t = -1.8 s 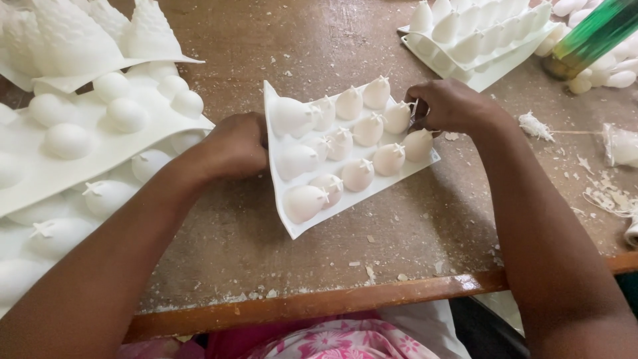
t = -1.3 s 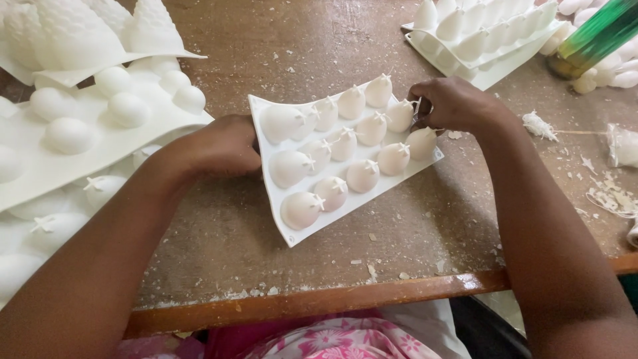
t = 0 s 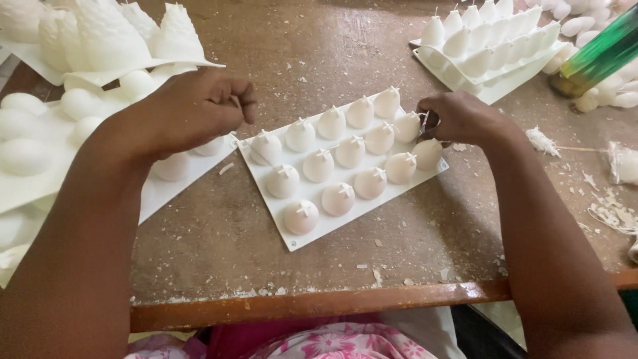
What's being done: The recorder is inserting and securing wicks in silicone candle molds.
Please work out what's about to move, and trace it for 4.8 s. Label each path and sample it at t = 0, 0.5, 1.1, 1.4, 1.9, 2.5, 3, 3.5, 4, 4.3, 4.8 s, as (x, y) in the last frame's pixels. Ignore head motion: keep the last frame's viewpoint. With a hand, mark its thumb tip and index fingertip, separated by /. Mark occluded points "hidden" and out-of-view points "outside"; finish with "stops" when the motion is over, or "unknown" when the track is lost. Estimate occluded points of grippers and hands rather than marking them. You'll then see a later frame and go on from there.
white silicone mold with fifteen egg-shaped cavities: (344, 160) (341, 143) stops
thin metal needle: (239, 108) (342, 139) (346, 147) (344, 137) (357, 149) (368, 158) (368, 164) (382, 157) (387, 177) (373, 165) (383, 175)
left hand: (239, 130)/(241, 127) (304, 131)/(315, 122) (343, 154)/(333, 144) (337, 146)/(331, 140) (345, 152)/(334, 150) (360, 160)/(351, 152) (355, 166)/(348, 160) (367, 158)/(362, 156) (400, 227)/(388, 206) (381, 200)/(375, 196) (390, 210)/(384, 207)
right hand: (429, 136)/(422, 122) (404, 114)/(395, 121) (363, 150)/(366, 150) (413, 110)/(411, 117) (543, 79)/(550, 77) (619, 233)/(619, 218) (599, 208)/(604, 199) (527, 192)/(534, 186) (424, 211)/(433, 199) (434, 204)/(443, 194) (406, 213)/(406, 203)

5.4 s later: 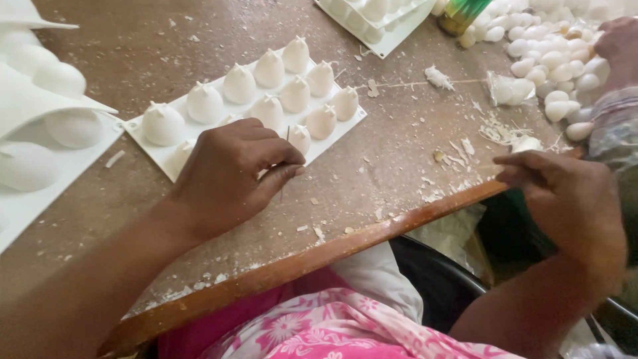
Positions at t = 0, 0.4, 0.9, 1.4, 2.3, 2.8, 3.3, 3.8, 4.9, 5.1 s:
thin metal needle: (287, 138) (297, 133) (302, 138) (312, 146) (301, 149) (325, 155) (309, 146) hidden (309, 156) (307, 154)
short white wick piece: hidden hidden hidden (364, 176) (317, 177) (346, 189) (331, 174) (330, 182) (338, 231) hidden
left hand: (300, 170)/(295, 165) (296, 160)/(302, 153) (297, 162)/(307, 153) (321, 179)/(319, 165) (308, 183)/(302, 181) (336, 197)/(328, 183) (319, 180)/(305, 178) (328, 184)/(313, 179) (309, 184)/(296, 181) (308, 180)/(293, 181)
right hand: (504, 173)/(500, 158) (537, 159)/(547, 158) (485, 151)/(489, 150) (386, 175)/(390, 158) (412, 151)/(417, 138) (364, 179)/(367, 160) (383, 166)/(390, 148) (339, 190)/(339, 187) (343, 215)/(344, 206) (440, 186)/(444, 180)

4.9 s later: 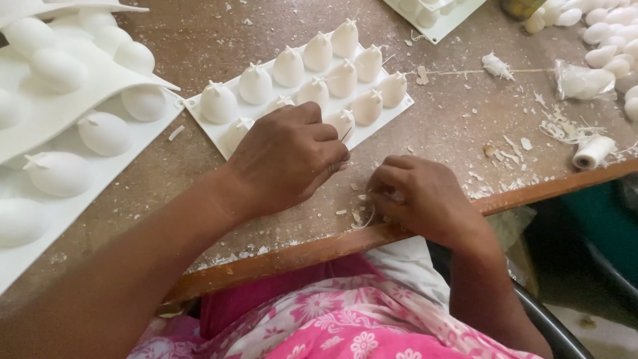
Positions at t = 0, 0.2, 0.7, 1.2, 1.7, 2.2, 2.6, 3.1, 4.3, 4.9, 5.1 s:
white silicone mold with fifteen egg-shaped cavities: (294, 100) (294, 100) (294, 100) (294, 100) (294, 100) (294, 100) (294, 100) (297, 97) (299, 86) (330, 92) (329, 89)
thin metal needle: (345, 136) (344, 133) (352, 146) (337, 161) (331, 152) (334, 161) (337, 165) (333, 149) hidden hidden (303, 73)
left hand: (343, 164)/(330, 160) (343, 159)/(328, 160) (335, 157)/(338, 161) (331, 177)/(329, 169) (321, 169)/(328, 152) (327, 177)/(329, 160) (330, 182)/(331, 165) (323, 173)/(330, 156) (311, 27)/(297, 47) (346, 51)/(335, 63) (335, 40)/(331, 53)
right hand: (375, 199)/(376, 190) (483, 176)/(488, 170) (514, 139)/(515, 138) (386, 60)/(386, 60) (462, 26)/(466, 18) (419, 58)/(415, 52) (399, 77)/(399, 75) (399, 108)/(404, 96) (369, 79)/(364, 66) (364, 80)/(364, 78) (369, 78)/(366, 68)

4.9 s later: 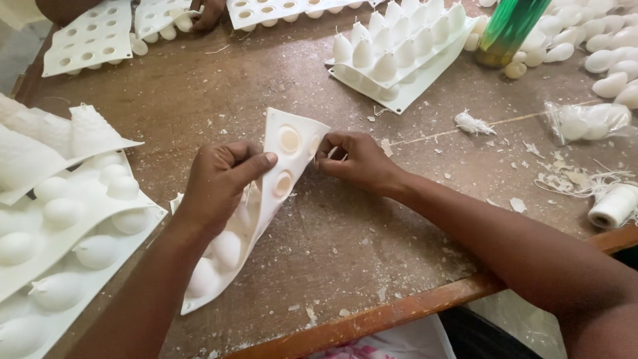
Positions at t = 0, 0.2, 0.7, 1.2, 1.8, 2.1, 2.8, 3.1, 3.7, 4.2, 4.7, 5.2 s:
white silicone mold with fifteen egg-shaped cavities: (254, 204) (253, 202) (251, 202) (251, 217) (242, 206) (244, 207) (241, 208) (249, 223) stops
thin metal needle: hidden (241, 186) (234, 186) hidden hidden hidden hidden (269, 198) (328, 195) stops
small bundle of cut white wicks: (474, 124) (474, 124) (474, 124) (474, 124) (474, 124) (474, 124) (474, 124) (474, 124) (474, 124) (451, 113) (456, 134) (473, 120)
left hand: (274, 160)/(271, 170) (264, 154)/(265, 163) (256, 150)/(260, 156) (281, 165)/(283, 176) (251, 148)/(248, 159) (258, 152)/(259, 163) (259, 154)/(258, 166) (278, 166)/(288, 168) (294, 225)/(322, 224) (296, 220)/(320, 221) (299, 219)/(325, 218) (300, 218)/(324, 216)
right hand: (321, 165)/(322, 162) (320, 166)/(317, 156) (333, 168)/(334, 166) (318, 153)/(312, 153) (329, 148)/(331, 147) (318, 149)/(321, 149) (334, 141)/(324, 143) (405, 63)/(390, 66) (490, 107)/(492, 100) (462, 99)/(462, 96) (451, 80)/(450, 84) (477, 94)/(478, 97)

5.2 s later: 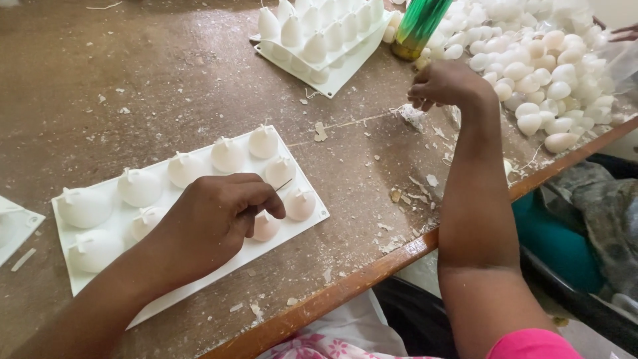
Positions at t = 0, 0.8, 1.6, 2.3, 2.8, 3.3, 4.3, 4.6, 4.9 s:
thin metal needle: (283, 185) (287, 183) (277, 156) (249, 141) (244, 138) (215, 121) hidden hidden (232, 120)
short white wick piece: hidden hidden (338, 128) (280, 157) (273, 149) (245, 124) (265, 144) (254, 145) (261, 137)
left hand: (250, 213)/(277, 209) (257, 207)/(280, 207) (262, 189)/(277, 183) (263, 169)/(260, 167) (261, 161)/(262, 164) (236, 141)/(241, 144) (250, 153)/(256, 157) stops
right hand: (411, 90)/(411, 93) (404, 96)/(408, 94) (349, 112)/(350, 108) (329, 109)/(333, 103) (299, 118)/(297, 116) (308, 119)/(310, 124) (276, 141)/(276, 135) (262, 163)/(256, 141) (270, 136)/(274, 134)

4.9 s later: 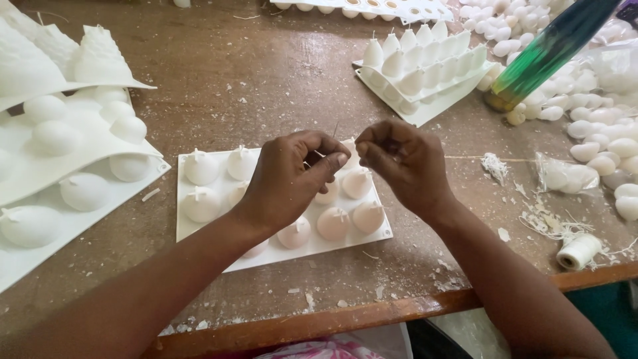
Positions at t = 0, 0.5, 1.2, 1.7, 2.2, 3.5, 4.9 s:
thin metal needle: (335, 130) (356, 153) (353, 149) (352, 149) hidden (333, 203) (345, 152)
short white wick piece: (353, 150) hidden hidden hidden hidden (343, 142) (324, 191)
left hand: (344, 159)/(346, 161) (339, 166)/(352, 167) (341, 172)/(352, 169) (340, 172)/(351, 170) (340, 175)/(351, 171) (338, 157)/(328, 144) (341, 170)/(336, 170)
right hand: (359, 150)/(362, 150) (366, 143)/(361, 144) (365, 145)/(359, 146) (364, 145)/(358, 146) (366, 146)/(358, 145) (344, 161)/(339, 169) (383, 134)/(370, 126)

